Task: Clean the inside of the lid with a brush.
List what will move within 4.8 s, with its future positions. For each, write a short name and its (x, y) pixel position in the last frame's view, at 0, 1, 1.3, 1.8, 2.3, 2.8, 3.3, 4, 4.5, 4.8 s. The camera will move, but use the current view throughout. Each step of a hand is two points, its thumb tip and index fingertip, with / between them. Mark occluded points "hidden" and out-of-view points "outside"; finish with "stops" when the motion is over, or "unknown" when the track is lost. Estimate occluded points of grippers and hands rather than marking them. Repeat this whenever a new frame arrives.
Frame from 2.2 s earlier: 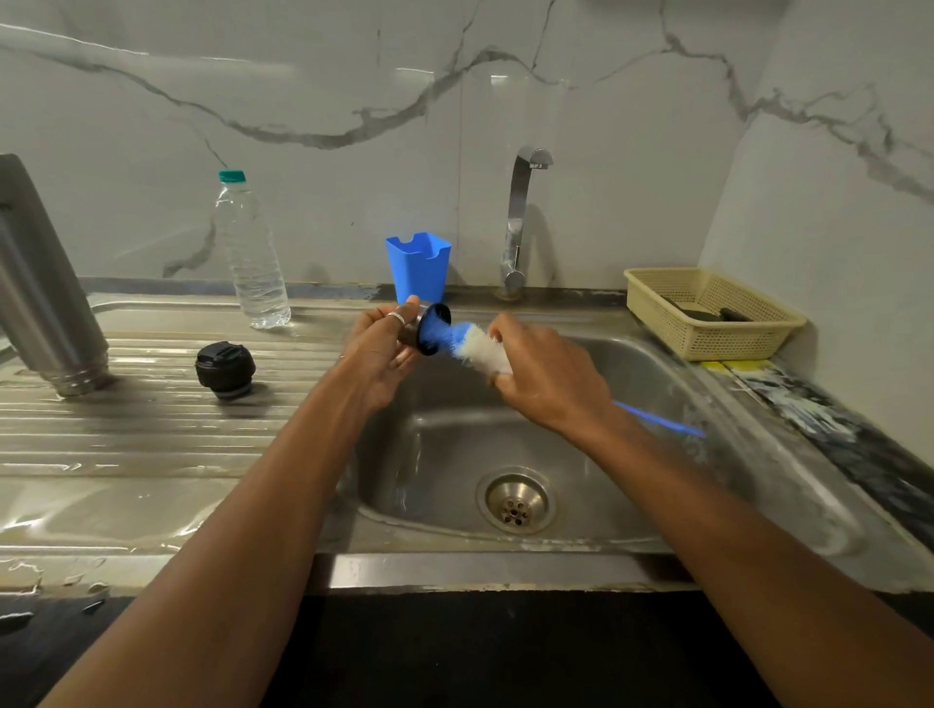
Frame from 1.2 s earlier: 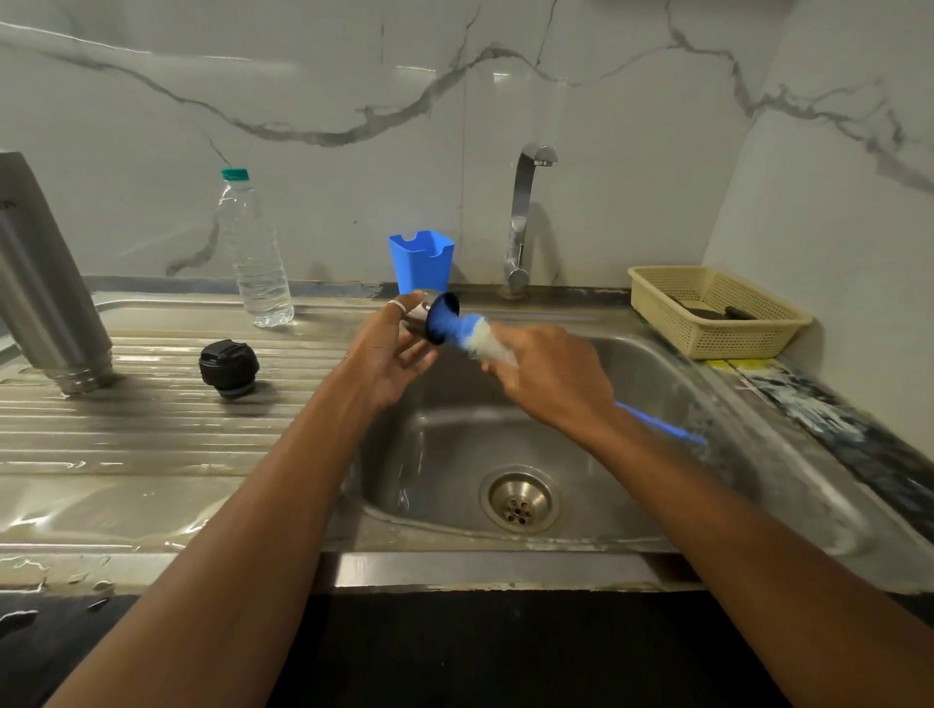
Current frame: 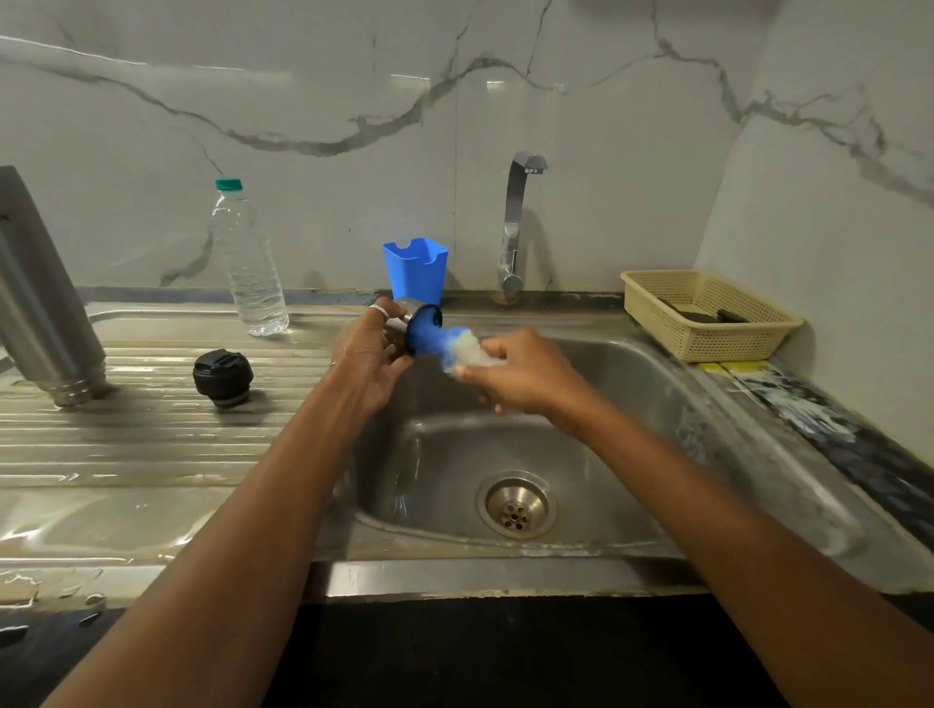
steel cup-shaped flask lid: (416, 327) (419, 327) (409, 320) (405, 313) (414, 314) (413, 317) (408, 319) (421, 298) (422, 299) (427, 306)
blue and white bottle brush: (479, 356) (535, 343) (515, 329) (501, 334) (505, 333) (499, 332) (494, 333) (510, 312) stops
left hand: (406, 314)/(405, 318) (409, 315)/(399, 309) (397, 309)/(398, 312) (390, 305)/(400, 304) (393, 304)/(402, 293) (383, 283)/(418, 297) (364, 282)/(412, 309) (433, 302)/(411, 298) (419, 295)/(411, 283) (409, 290)/(421, 296)
right hand: (462, 362)/(466, 362) (517, 350)/(523, 354) (501, 319)/(502, 336) (480, 328)/(489, 352) (486, 325)/(493, 347) (479, 326)/(486, 343) (474, 328)/(482, 351) (499, 306)/(500, 331) (495, 312)/(498, 334) (493, 316)/(498, 337)

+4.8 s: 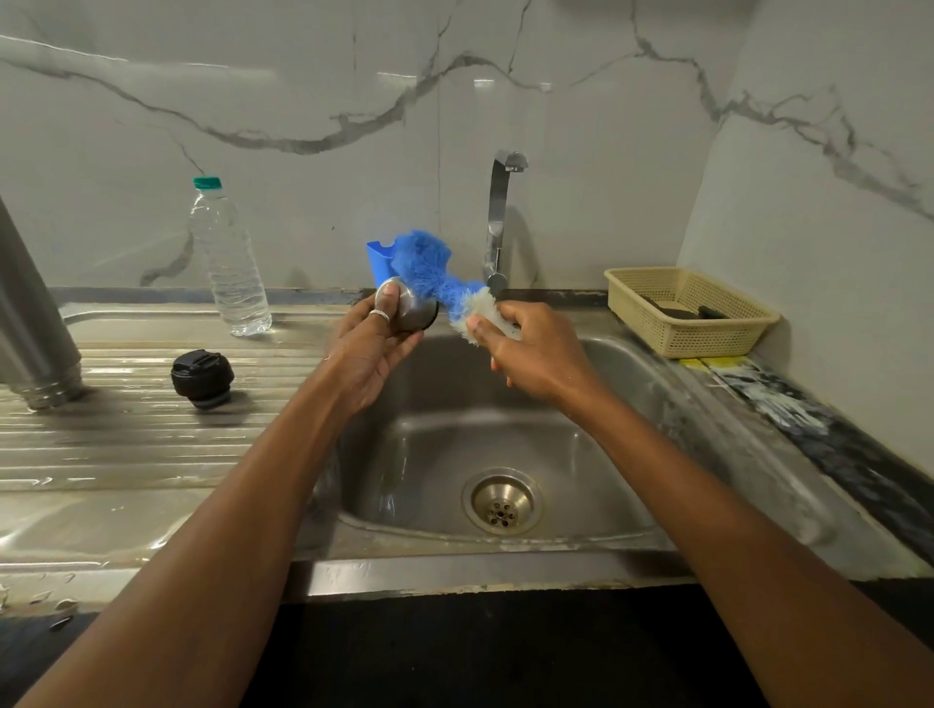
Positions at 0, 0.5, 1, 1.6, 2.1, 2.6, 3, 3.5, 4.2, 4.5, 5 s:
steel cup-shaped flask lid: (410, 305) (405, 307) (408, 313) (413, 326) (409, 319) (406, 314) (405, 309) (404, 303) (397, 298) (404, 303) (406, 306)
left hand: (392, 289)/(404, 295) (387, 294)/(401, 304) (401, 299)/(411, 308) (397, 305)/(404, 309) (397, 302)/(408, 314) (388, 298)/(399, 315) (389, 299)/(392, 306) (391, 297)/(403, 298) (388, 296)/(397, 300) (400, 295)/(407, 304) (395, 291)/(409, 303)

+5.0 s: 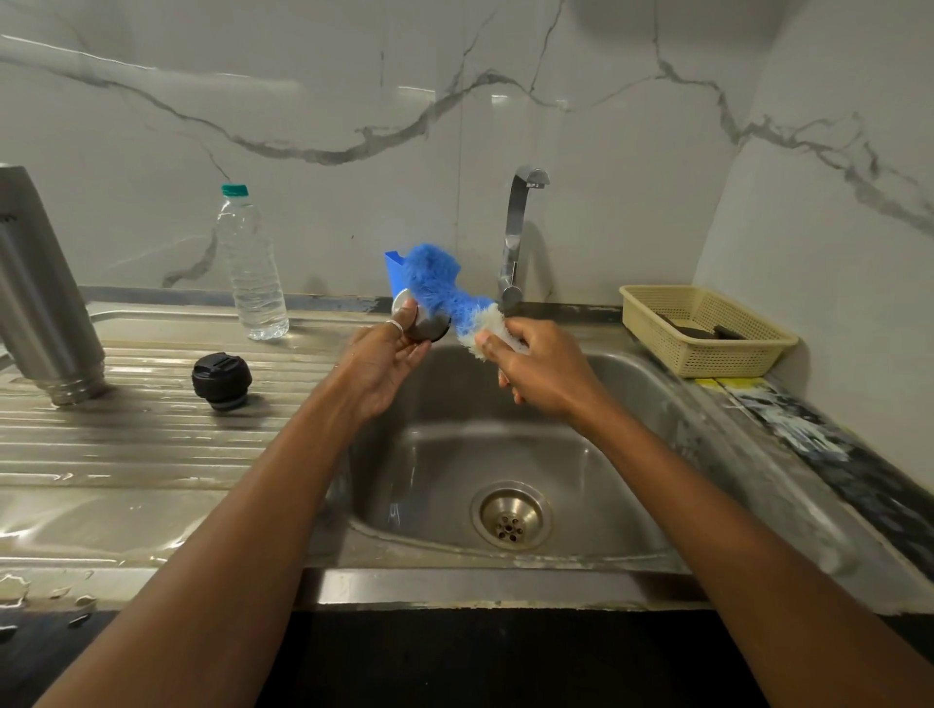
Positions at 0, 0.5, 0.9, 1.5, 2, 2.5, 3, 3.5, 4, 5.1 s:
steel cup-shaped flask lid: (423, 317) (425, 315) (426, 307) (427, 315) (410, 311) (405, 324) (402, 328) (393, 346) (408, 329) (416, 333)
blue and white bottle brush: (493, 330) (493, 326) (507, 330) (508, 330) (504, 347) (490, 344) (482, 343) (476, 355) (497, 369) (483, 341)
left hand: (413, 301)/(425, 313) (415, 305)/(424, 313) (421, 304)/(428, 304) (420, 309)/(426, 315) (407, 303)/(411, 308) (383, 298)/(398, 312) (372, 312)/(396, 314) (381, 324)/(396, 322) (391, 306)/(402, 308) (391, 317)/(415, 310)
right hand: (485, 330)/(489, 353) (489, 326)/(491, 347) (497, 326)/(500, 346) (502, 329)/(502, 349) (495, 345)/(498, 368) (479, 342)/(488, 363) (469, 343)/(476, 358) (462, 360)/(472, 373) (486, 376)/(501, 389) (471, 342)/(485, 366)

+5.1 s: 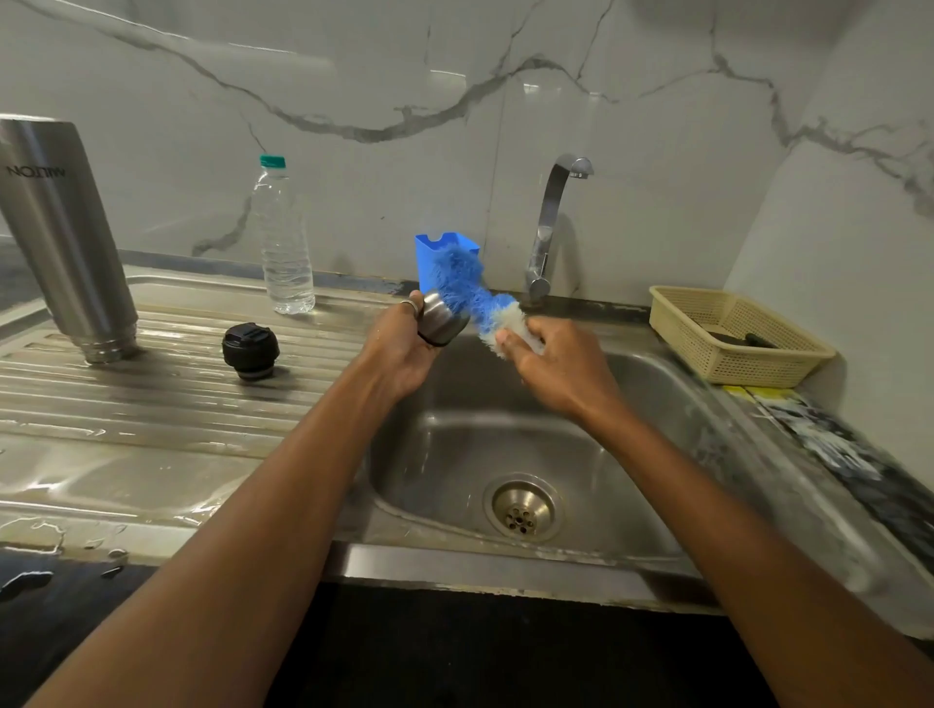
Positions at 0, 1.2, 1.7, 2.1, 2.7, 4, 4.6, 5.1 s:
steel cup-shaped flask lid: (442, 318) (433, 315) (432, 310) (430, 317) (435, 327) (433, 315) (430, 312) (430, 302)
blue and white bottle brush: (512, 330) (516, 333) (514, 346) (507, 358) (516, 344) (504, 332) stops
left hand: (419, 300)/(442, 295) (396, 257)/(434, 285) (391, 257)/(432, 293) (412, 259)/(434, 294) (412, 260)/(440, 308) (425, 277)/(435, 292) (414, 278)/(432, 290) (430, 256)/(445, 278)
right hand: (501, 331)/(513, 356) (501, 332)/(510, 359) (510, 345)/(507, 369) (502, 356)/(505, 381) (507, 340)/(513, 370) (500, 327)/(497, 356) (501, 320)/(493, 348) (499, 322)/(494, 349)

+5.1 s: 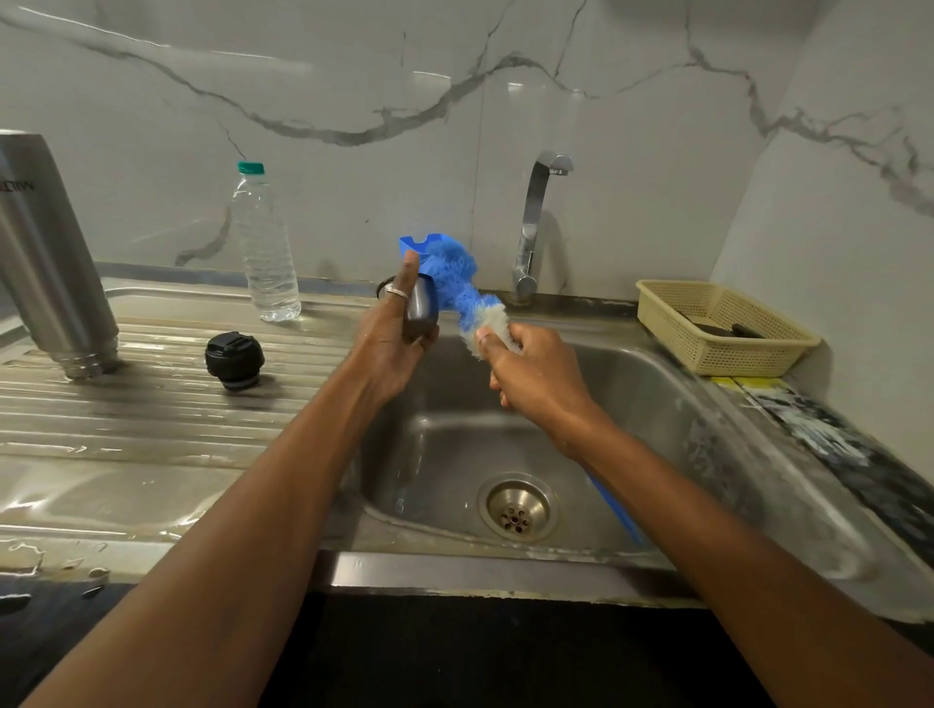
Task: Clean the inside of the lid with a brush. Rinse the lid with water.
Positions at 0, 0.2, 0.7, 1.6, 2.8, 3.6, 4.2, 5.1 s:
steel cup-shaped flask lid: (416, 304) (419, 308) (427, 307) (414, 308) (428, 320) (434, 319) (431, 320) (529, 311)
blue and white bottle brush: (490, 328) (486, 327) (499, 330) (493, 345) (528, 350) (463, 166) (454, 226) (468, 209)
left hand: (414, 257)/(431, 280) (412, 263)/(427, 283) (411, 261)/(435, 280) (385, 276)/(426, 290) (413, 276)/(437, 298) (402, 270)/(439, 290) (395, 274)/(436, 292) (522, 293)/(534, 289)
right hand: (484, 322)/(481, 349) (477, 323)/(474, 350) (491, 327)/(490, 358) (481, 338)/(486, 372) (513, 361)/(535, 345) (475, 156)/(471, 149) (447, 216)/(443, 212) (529, 267)/(543, 279)

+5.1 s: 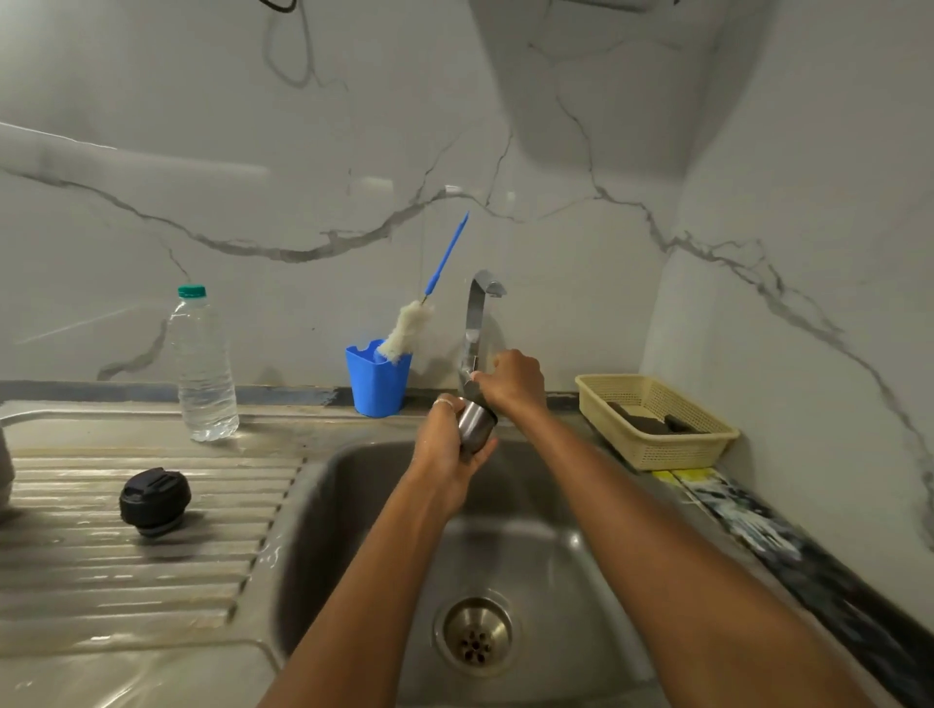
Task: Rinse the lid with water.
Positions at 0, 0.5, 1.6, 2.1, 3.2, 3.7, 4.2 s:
steel cup-shaped flask lid: (474, 425) (468, 441) (497, 443) (481, 436) (478, 440) (481, 432) (470, 442)
left hand: (466, 407)/(478, 403) (459, 426)/(468, 423) (495, 393)/(502, 426) (485, 420)/(477, 431) (468, 399)/(482, 433) (465, 412)/(458, 407) (452, 403)/(477, 437)
right hand: (473, 374)/(487, 384) (468, 383)/(472, 386) (503, 412)/(483, 429) (488, 414)/(468, 425) (476, 407)/(465, 426) (480, 416)/(468, 413) (471, 417)/(456, 428)

